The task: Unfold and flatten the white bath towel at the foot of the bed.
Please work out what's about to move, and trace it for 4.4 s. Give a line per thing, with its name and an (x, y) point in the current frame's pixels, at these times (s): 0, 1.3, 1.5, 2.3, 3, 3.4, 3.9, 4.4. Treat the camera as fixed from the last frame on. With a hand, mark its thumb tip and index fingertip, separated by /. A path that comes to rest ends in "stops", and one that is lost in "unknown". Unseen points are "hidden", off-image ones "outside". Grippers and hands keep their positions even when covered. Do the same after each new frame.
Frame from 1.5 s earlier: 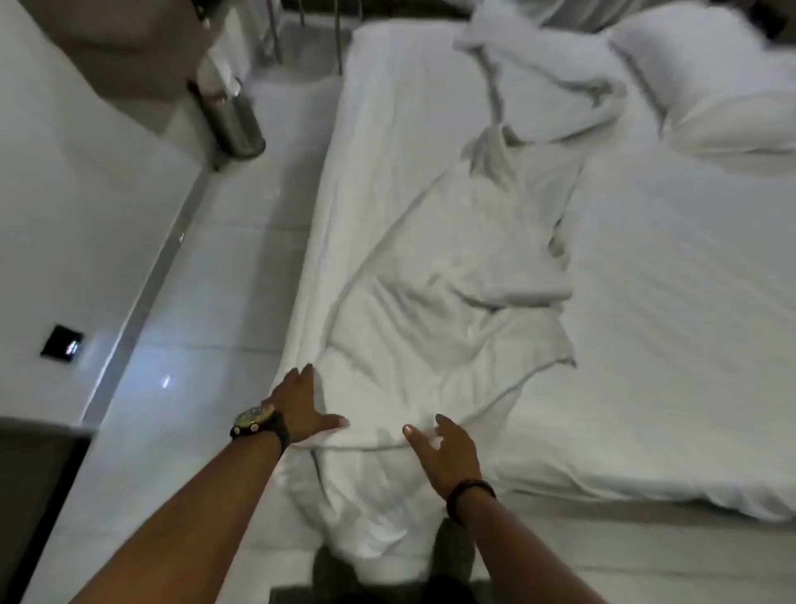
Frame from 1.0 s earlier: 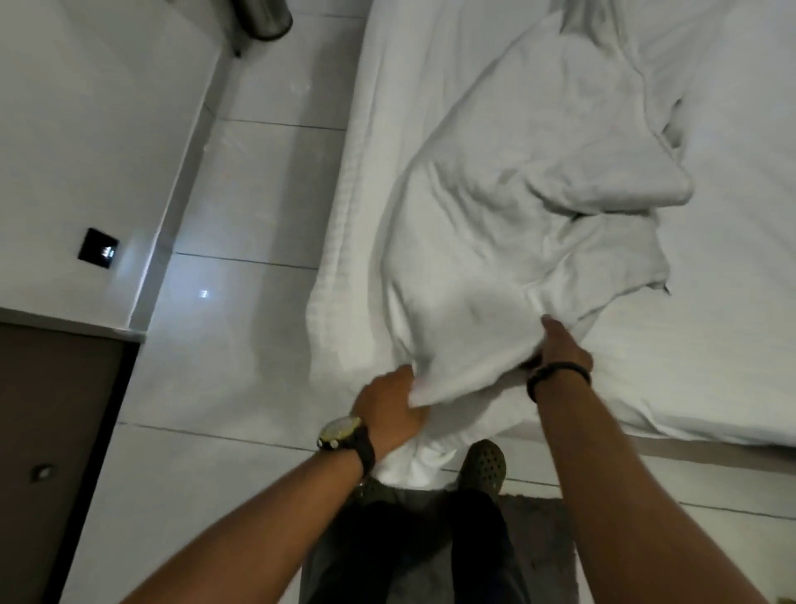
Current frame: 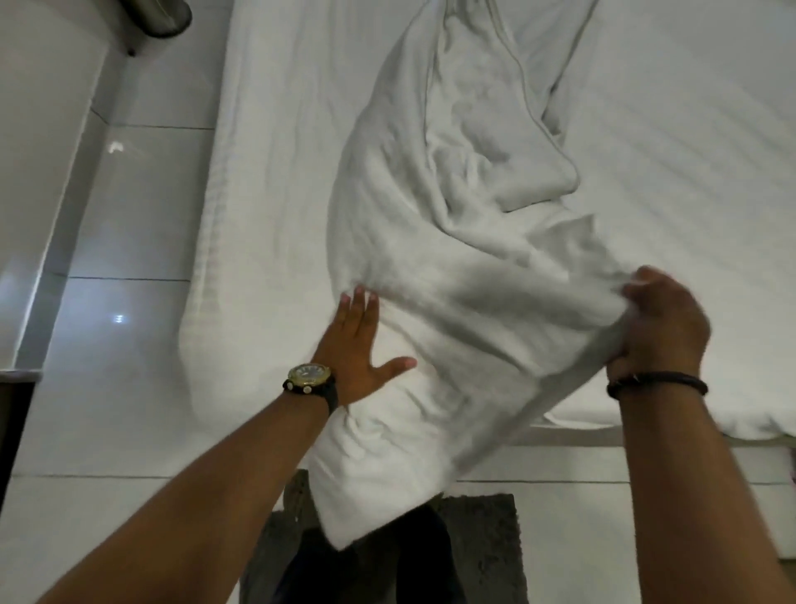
white bath towel: (460, 262) (388, 282) (386, 302) (391, 272) (403, 298) (393, 296) (401, 295) (418, 262)
left hand: (409, 354)/(368, 295) (198, 418)/(193, 412) (202, 478)/(187, 472) (301, 307)/(258, 292) (199, 401)/(190, 433) (161, 415)/(145, 437) (200, 331)/(189, 352) (243, 340)/(206, 313)
right hand: (619, 276)/(628, 264) (577, 474)/(576, 468) (549, 531)/(553, 514) (454, 348)/(468, 365) (543, 396)/(537, 414) (608, 397)/(606, 426) (586, 359)/(607, 377) (545, 318)/(587, 301)

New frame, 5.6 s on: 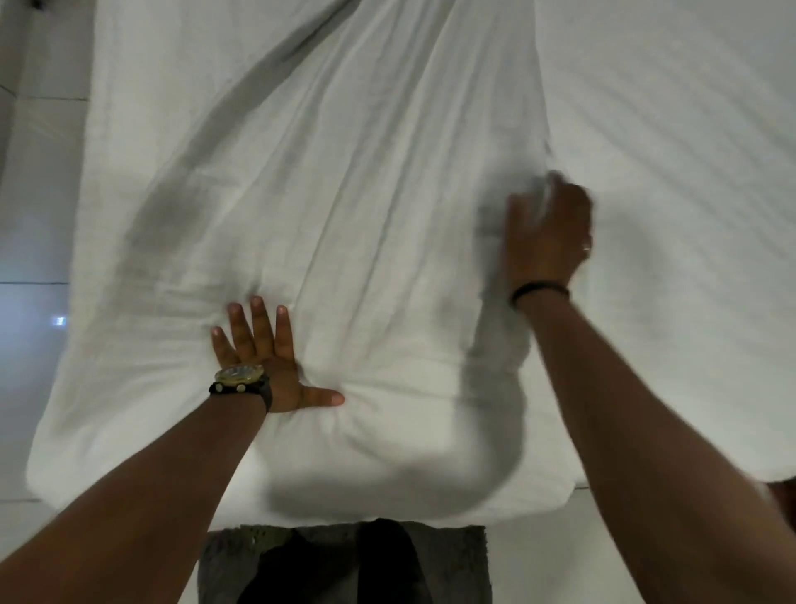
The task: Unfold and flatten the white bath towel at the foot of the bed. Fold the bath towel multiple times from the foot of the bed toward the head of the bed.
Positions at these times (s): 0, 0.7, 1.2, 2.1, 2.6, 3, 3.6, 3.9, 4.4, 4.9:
white bath towel: (361, 243) (360, 254) (339, 255) (367, 245) (342, 127) (282, 48) (258, 60) (262, 110) (247, 168) (252, 133)
left hand: (350, 395)/(271, 303) (343, 394)/(273, 301) (214, 368)/(251, 289) (259, 327)/(311, 255) (275, 10)/(293, 12) outside/(98, 4) (63, 46)/(82, 51) (73, 161)/(90, 180) (2, 226)/(65, 209) (93, 163)/(180, 133)
right hand: (521, 194)/(551, 181) (489, 373)/(526, 343) (312, 387)/(361, 367) (333, 370)/(381, 368) (187, 206)/(217, 208) (91, 232)/(111, 222) (79, 284)/(102, 275) (92, 425)/(101, 416) (21, 383)/(56, 395) (109, 416)/(153, 466)

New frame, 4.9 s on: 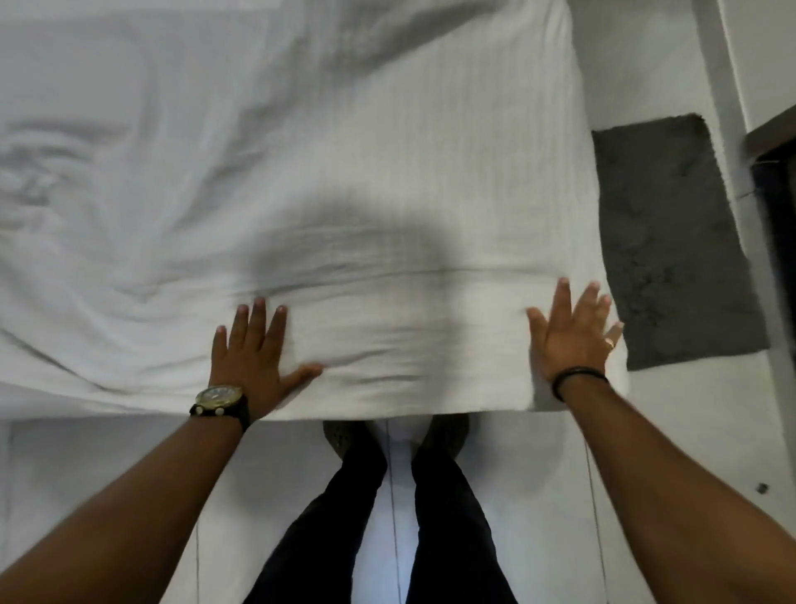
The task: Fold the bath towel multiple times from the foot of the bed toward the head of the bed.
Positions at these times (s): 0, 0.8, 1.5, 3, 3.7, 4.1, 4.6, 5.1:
white bath towel: (286, 205) (150, 197) (216, 189) (304, 154) (66, 198) (10, 199) outside outside
left hand: (317, 364)/(278, 307) (149, 231)/(164, 218) (140, 21)/(111, 9) (307, 97)/(283, 41) outside outside outside outside
right hand: (536, 311)/(568, 287) (343, 201)/(359, 165) (274, 10)/(321, 9) (412, 128)/(446, 115) (220, 232)/(272, 215) (31, 408)/(37, 370) (117, 422)/(88, 404) (263, 407)/(267, 391)

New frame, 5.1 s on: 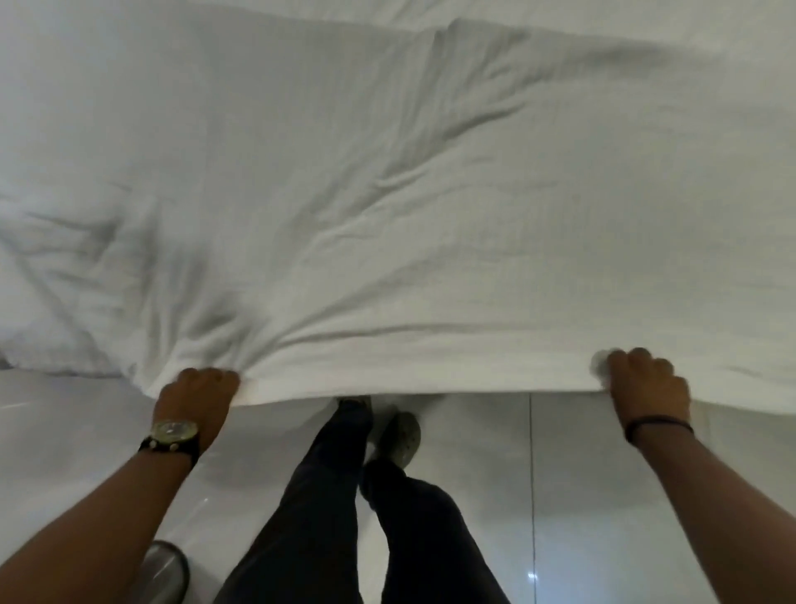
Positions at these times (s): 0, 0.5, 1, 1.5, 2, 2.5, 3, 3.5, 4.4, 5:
white bath towel: (398, 212) (429, 209) (430, 205) (406, 197) (404, 181) (484, 157) (506, 150) (469, 161) (249, 191) (213, 187)
left hand: (208, 398)/(221, 389) (399, 356)/(392, 315) (403, 320)/(385, 272) (344, 212)/(330, 191) (369, 37)/(334, 31) (463, 91)/(448, 62) (455, 101)/(443, 56) (458, 95)/(440, 58) (92, 273)/(90, 220) (108, 351)/(108, 324)
right hand: (636, 389)/(634, 375) (459, 352)/(455, 331) (456, 280)/(467, 253) (494, 206)/(524, 188) (494, 42)/(523, 51) (513, 75)/(522, 64) (517, 92)/(535, 70) (520, 87)/(550, 75) (266, 313)/(311, 281) (156, 350)/(165, 335)

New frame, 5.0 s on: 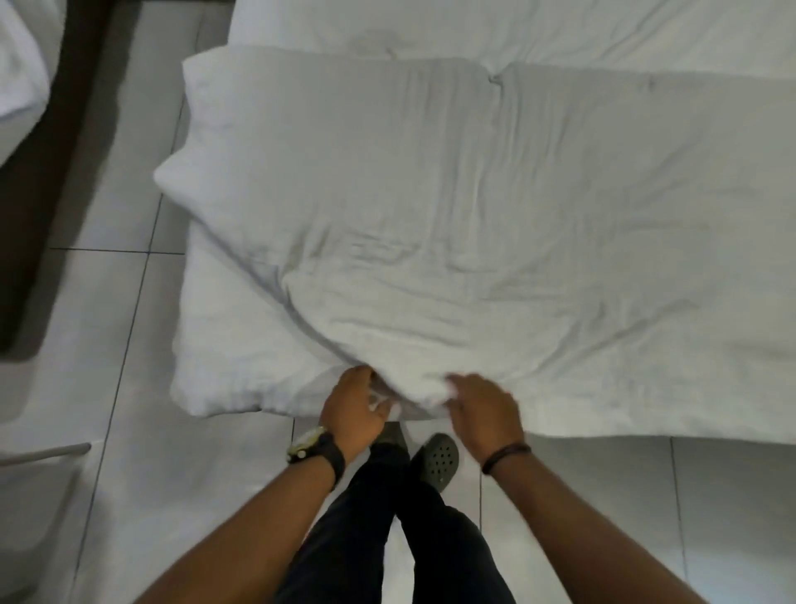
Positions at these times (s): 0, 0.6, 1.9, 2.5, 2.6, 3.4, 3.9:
white bath towel: (504, 243) (494, 194) (452, 253) (497, 250) (513, 249) (492, 248) (406, 240)
left hand: (391, 400)/(378, 372) (370, 269)/(376, 247) (180, 462)/(191, 451) (467, 387)/(455, 321) (478, 380)/(458, 313) (402, 364)/(387, 310) (283, 332)/(302, 285)
right hand: (457, 402)/(447, 385) (475, 291)/(505, 330) (388, 464)/(396, 428) (621, 434)/(621, 391) (647, 425)/(638, 399) (572, 383)/(600, 360) (356, 315)/(395, 297)

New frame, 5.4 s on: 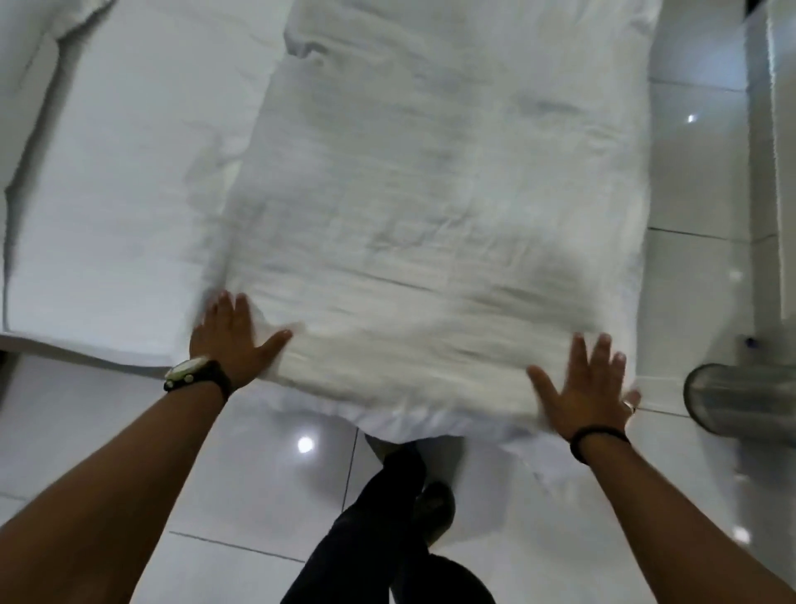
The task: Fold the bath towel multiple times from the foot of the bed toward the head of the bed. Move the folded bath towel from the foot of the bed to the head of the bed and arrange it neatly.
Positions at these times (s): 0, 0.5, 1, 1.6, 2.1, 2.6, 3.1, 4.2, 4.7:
white bath towel: (454, 199) (437, 237) (404, 244) (342, 257) (373, 249) (396, 269) (389, 283) outside (393, 108)
left hand: (288, 329)/(234, 295) (220, 346)/(211, 353) (204, 396)/(201, 393) (103, 430)/(116, 451) (146, 396)/(154, 403) (182, 387)/(183, 402) (180, 414)/(175, 431) outside outside/(30, 135)
right hand: (533, 371)/(582, 338) (587, 386)/(600, 400) (531, 453)/(539, 449) (586, 555)/(586, 561) (643, 399)/(632, 411) (555, 429)/(563, 427) (545, 488)/(551, 486) outside outside

